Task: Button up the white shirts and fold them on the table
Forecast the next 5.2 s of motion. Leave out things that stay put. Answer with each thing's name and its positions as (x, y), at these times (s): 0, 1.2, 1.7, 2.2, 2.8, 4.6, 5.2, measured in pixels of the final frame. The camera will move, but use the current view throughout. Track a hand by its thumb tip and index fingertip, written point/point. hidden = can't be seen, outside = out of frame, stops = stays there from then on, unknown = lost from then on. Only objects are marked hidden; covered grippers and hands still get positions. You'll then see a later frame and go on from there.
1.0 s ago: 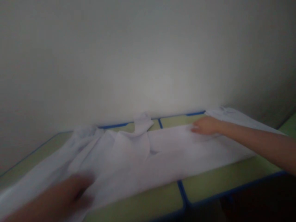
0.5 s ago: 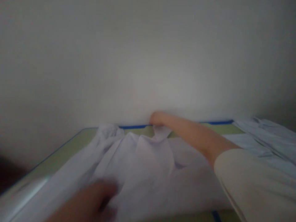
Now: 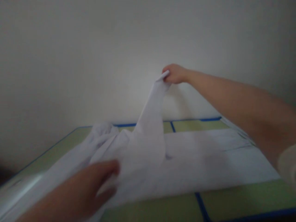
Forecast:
white shirt: (173, 165) (202, 167) (186, 163) (185, 165) (189, 163) (185, 164) (185, 170)
left hand: (119, 188)/(123, 177) (159, 175)/(158, 168) unknown
right hand: (168, 79)/(166, 77) (295, 112)/(292, 109) outside/(282, 163) (287, 168)/(267, 154) (281, 164)/(260, 148) (170, 151)/(173, 151) (173, 152)/(178, 152)

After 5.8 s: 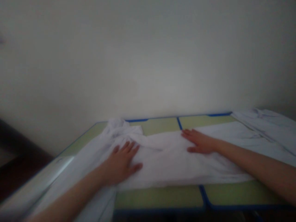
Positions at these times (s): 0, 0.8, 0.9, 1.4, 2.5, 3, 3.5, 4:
white shirt: (185, 158) (188, 138) (188, 137) (189, 140) (193, 140) (194, 139) (189, 138) (184, 138)
left hand: (139, 166)/(140, 147) (153, 142)/(150, 127) (150, 137)/(150, 126) (138, 157)/(142, 146) (135, 156)/(138, 158) (159, 146)/(162, 139) (172, 153)/(172, 132) unknown
right hand: (190, 151)/(182, 135) (196, 134)/(192, 123) unknown

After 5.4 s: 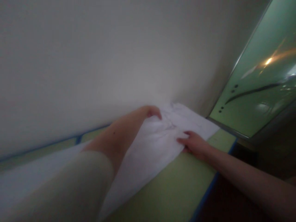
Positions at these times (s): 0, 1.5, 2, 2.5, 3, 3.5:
white shirt: (123, 170) (126, 129) (127, 129) (126, 130) (130, 128) (146, 129)
right hand: (177, 138)/(179, 134) (108, 156)/(103, 155) (118, 144)/(118, 144) (110, 149)/(107, 143) (129, 140)/(125, 142) (164, 132)/(157, 132)

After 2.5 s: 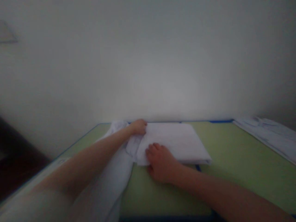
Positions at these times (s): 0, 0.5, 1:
white shirt: (171, 143) (177, 143) (201, 153)
left hand: (145, 133)/(147, 128) (148, 136)/(150, 137) (163, 151)/(174, 141)
right hand: (149, 168)/(147, 156) (176, 164)/(169, 163) (242, 175)/(224, 169)

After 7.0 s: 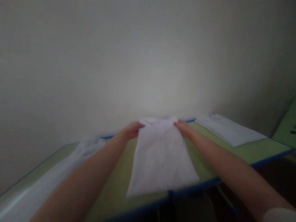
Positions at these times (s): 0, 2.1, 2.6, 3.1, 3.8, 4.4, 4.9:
white shirt: (161, 157) (254, 149) (267, 156) (264, 160) (262, 158) (244, 162) (244, 162)
left hand: (147, 127)/(150, 124) (259, 169)/(245, 161) (252, 166)/(230, 154) (256, 178)/(232, 152) (258, 187)/(229, 154) (81, 169)/(87, 166) unknown
right hand: (173, 125)/(171, 124) outside/(294, 156) outside/(294, 143) (236, 116)/(228, 104) (295, 163)/(277, 148) (197, 169)/(190, 155) outside

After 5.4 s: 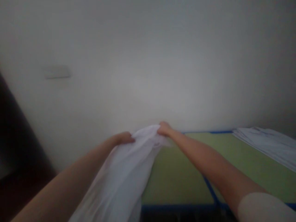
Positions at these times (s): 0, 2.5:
white shirt: (127, 176) (181, 162)
right hand: (159, 132)/(159, 130) (191, 124)/(196, 123)

